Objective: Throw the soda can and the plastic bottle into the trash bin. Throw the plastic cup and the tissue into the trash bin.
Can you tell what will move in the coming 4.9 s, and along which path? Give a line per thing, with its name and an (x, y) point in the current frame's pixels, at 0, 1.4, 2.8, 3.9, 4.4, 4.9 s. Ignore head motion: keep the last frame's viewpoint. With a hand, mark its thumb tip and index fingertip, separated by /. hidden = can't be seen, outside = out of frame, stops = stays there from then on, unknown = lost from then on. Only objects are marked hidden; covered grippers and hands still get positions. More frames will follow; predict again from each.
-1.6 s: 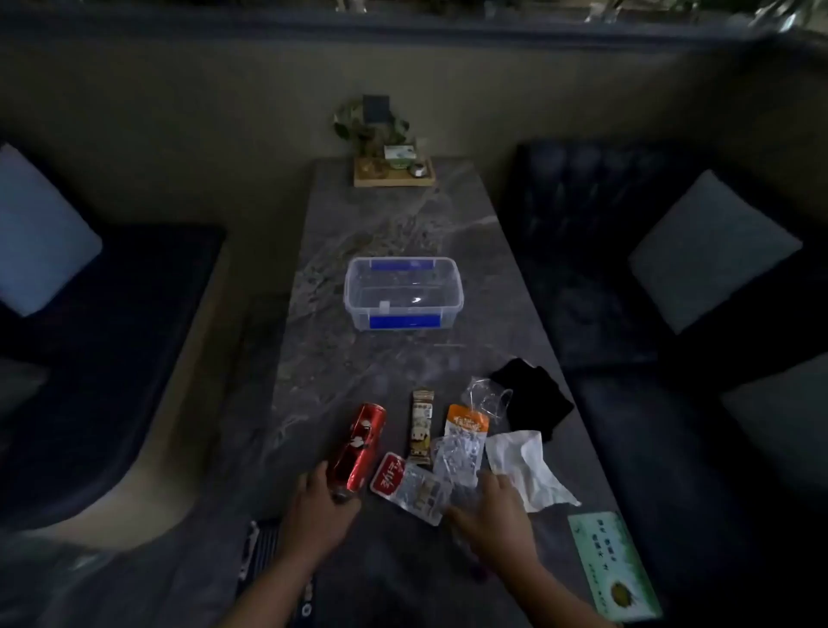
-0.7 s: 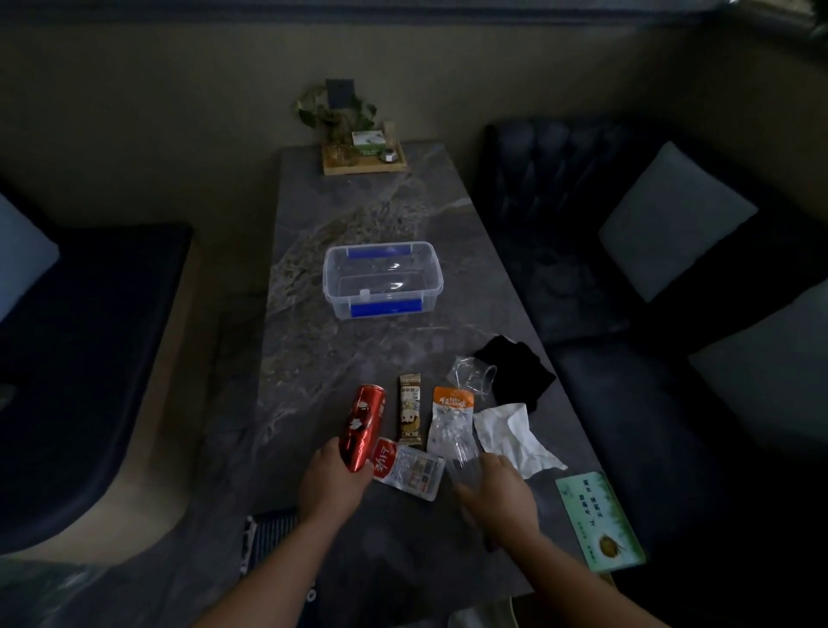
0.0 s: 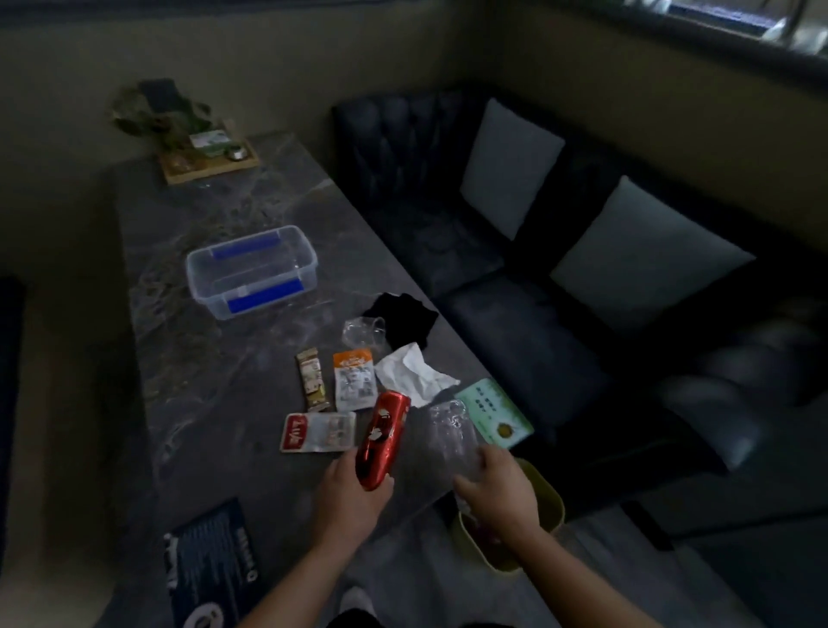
red soda can: (382, 440) (477, 536) (468, 524) (473, 533) stops
clear plastic bottle: (457, 451) (557, 537) hidden hidden hidden hidden
left hand: (391, 475)/(369, 446) (516, 546)/(500, 541) (507, 530)/(495, 506) (523, 591)/(495, 551) (421, 523)/(401, 494) (363, 453)/(348, 428)
right hand: (451, 474)/(466, 457) (548, 537)/(560, 541) (528, 529)/(532, 527) (557, 571)/(556, 545) (465, 496)/(467, 483) (418, 413)/(418, 401)

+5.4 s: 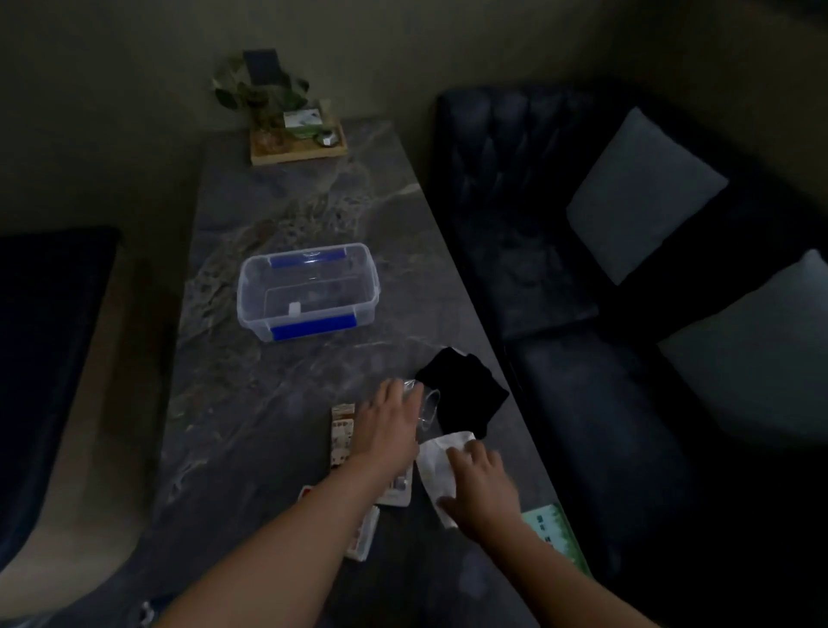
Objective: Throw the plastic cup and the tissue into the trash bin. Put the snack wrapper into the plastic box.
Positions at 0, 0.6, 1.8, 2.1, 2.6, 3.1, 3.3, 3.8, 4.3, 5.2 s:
clear plastic cup: (422, 405) (403, 414) outside outside outside (511, 625) hidden hidden hidden hidden
white tissue: (442, 471) (446, 469) outside outside outside outside (553, 617) (553, 617) hidden hidden
left hand: (414, 431)/(416, 380) (410, 424)/(401, 394) outside outside outside/(522, 618) outside/(515, 607) outside/(520, 621) outside outside outside
right hand: (439, 496)/(449, 447) (468, 470)/(465, 471) outside outside outside outside outside outside outside outside

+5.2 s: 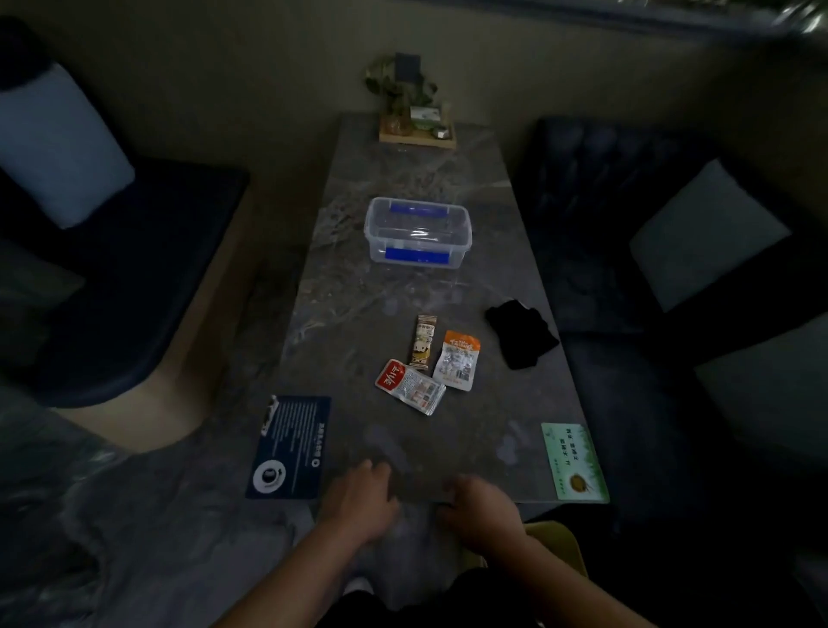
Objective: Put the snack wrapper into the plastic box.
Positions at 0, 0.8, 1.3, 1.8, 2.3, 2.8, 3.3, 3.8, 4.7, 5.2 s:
red and silver snack packet: (410, 386) (410, 386) (416, 381) (384, 341) (401, 224) (416, 159) (398, 147) stops
orange and silver snack packet: (457, 360) (457, 360) (456, 356) (455, 357) (464, 337) (452, 223) (433, 221) stops
long gold snack bar wrapper: (423, 342) (423, 342) (423, 342) (423, 342) (423, 342) (423, 342) (423, 342) (423, 342) (434, 316) (435, 220)
clear plastic box with blue clips: (418, 233) (418, 233) (418, 233) (418, 233) (418, 233) (418, 233) (418, 233) (409, 237) (378, 234) (392, 234)
left hand: (395, 495)/(384, 475) (420, 385)/(394, 357) (413, 388)/(391, 357) (364, 366)/(362, 351) (378, 263)/(370, 261) (392, 212)/(384, 212) (372, 221)/(363, 218) (366, 236)/(364, 239) (342, 239)/(316, 241) (364, 252)/(359, 250)
right hand: (439, 506)/(442, 495) (470, 379)/(475, 381) (444, 369)/(475, 354) (452, 368)/(476, 357) (469, 344)/(473, 343) (457, 229)/(458, 228) (451, 241)/(447, 235) (442, 290)/(441, 288) (432, 330)/(437, 319) (443, 249)/(441, 251)

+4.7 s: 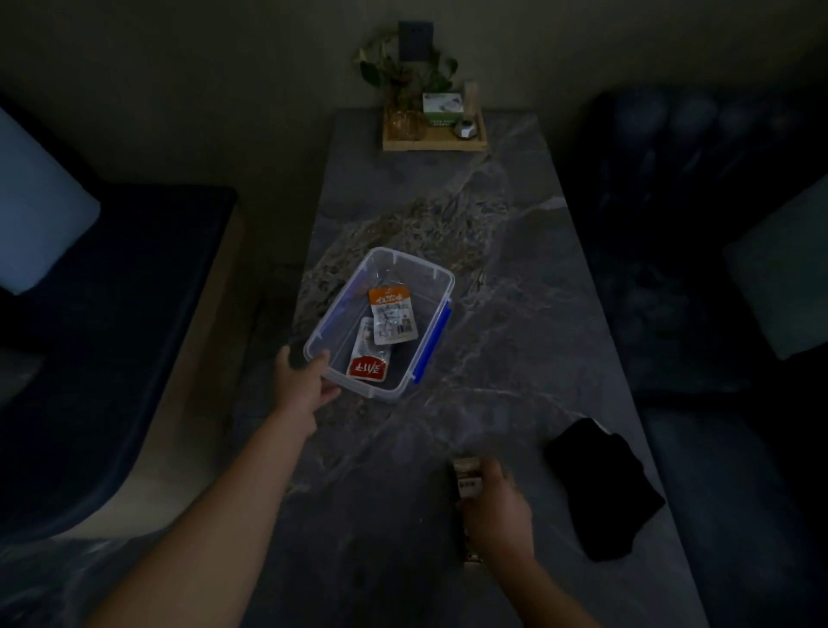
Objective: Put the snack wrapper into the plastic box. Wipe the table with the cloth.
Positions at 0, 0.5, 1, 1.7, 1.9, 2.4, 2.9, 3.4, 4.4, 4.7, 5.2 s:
long gold snack bar wrapper: (470, 508) (467, 378) (397, 342) (440, 312) (440, 312) (440, 312) (440, 312) (440, 312) hidden hidden hidden
clear plastic box with blue clips: (382, 324) (401, 322) (401, 322) (436, 322) (438, 323) (441, 314) (442, 305) (439, 293) stops
black cloth: (604, 487) (604, 487) (604, 487) (604, 487) (604, 487) (604, 487) hidden hidden (595, 467) (587, 458) outside
left hand: (326, 354)/(291, 349) (360, 368)/(353, 359) (355, 367)/(354, 357) (356, 326)/(361, 321) (359, 317)/(361, 311) (390, 342)/(379, 321) (413, 339)/(374, 288) (407, 325)/(374, 280) (508, 606)/(499, 530) (502, 616)/(497, 535) outside/(538, 565)
right hand: (466, 497)/(472, 470) (480, 373)/(476, 371) (419, 326)/(426, 322) (495, 309)/(513, 311) (500, 319)/(511, 319) (494, 341)/(510, 347) (475, 337)/(505, 306) (474, 323)/(499, 300) (566, 508)/(589, 460) (589, 500)/(599, 466) outside

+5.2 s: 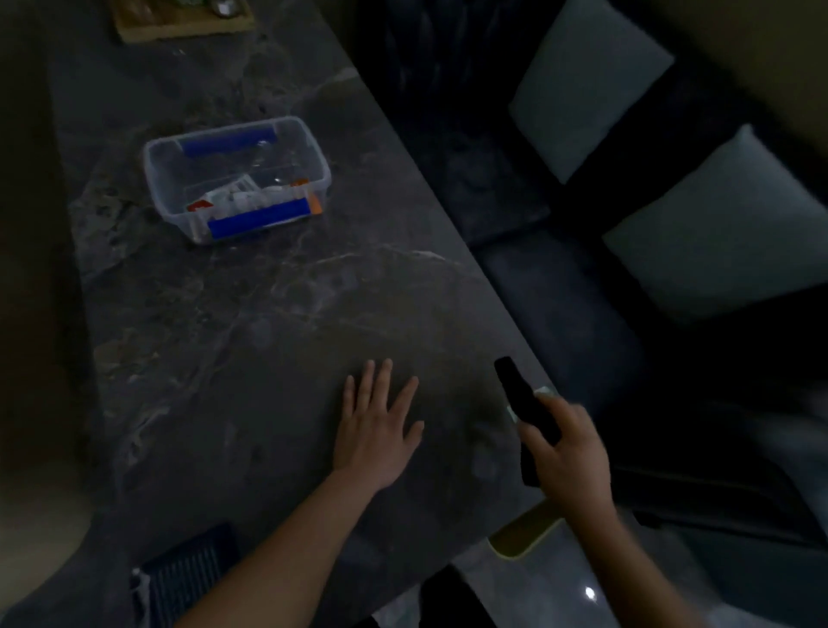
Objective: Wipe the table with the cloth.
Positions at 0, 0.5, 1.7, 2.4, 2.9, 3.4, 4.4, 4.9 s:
black cloth: (528, 417) (501, 472) (463, 411) (435, 335) (391, 296) (399, 267) (348, 284) (312, 301)
left hand: (421, 420)/(410, 372) (423, 429)/(413, 381) (402, 399)/(394, 361) (300, 420)/(284, 388) (250, 435)/(215, 406) stops
right hand: (518, 423)/(529, 398) (469, 506)/(480, 461) (430, 458)/(428, 411) (399, 351)/(408, 316) (359, 310)/(364, 277) (368, 276)/(371, 249) (317, 301)/(316, 270) (281, 326)/(278, 294)

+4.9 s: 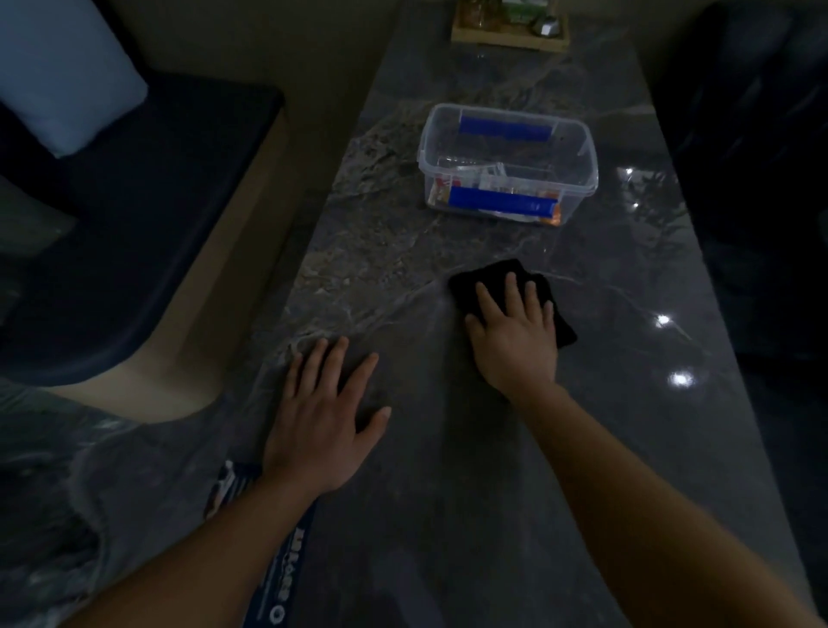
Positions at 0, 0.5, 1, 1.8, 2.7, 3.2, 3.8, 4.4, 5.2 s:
black cloth: (511, 306) (457, 292) (492, 388) (595, 525) (418, 367) outside (553, 552) outside (514, 548)
left hand: (384, 406)/(369, 353) (370, 399)/(366, 358) (369, 398)/(363, 358) (349, 507)/(356, 445) (332, 507)/(330, 458) (332, 506)/(326, 457) (333, 507)/(328, 454) (328, 502)/(329, 452) (304, 502)/(322, 465)
right hand: (469, 313)/(479, 281) (417, 309)/(427, 274) (457, 422)/(459, 377) (542, 532)/(560, 475) (383, 393)/(387, 353) outside (506, 552)/(522, 498) outside (527, 516)/(513, 491)

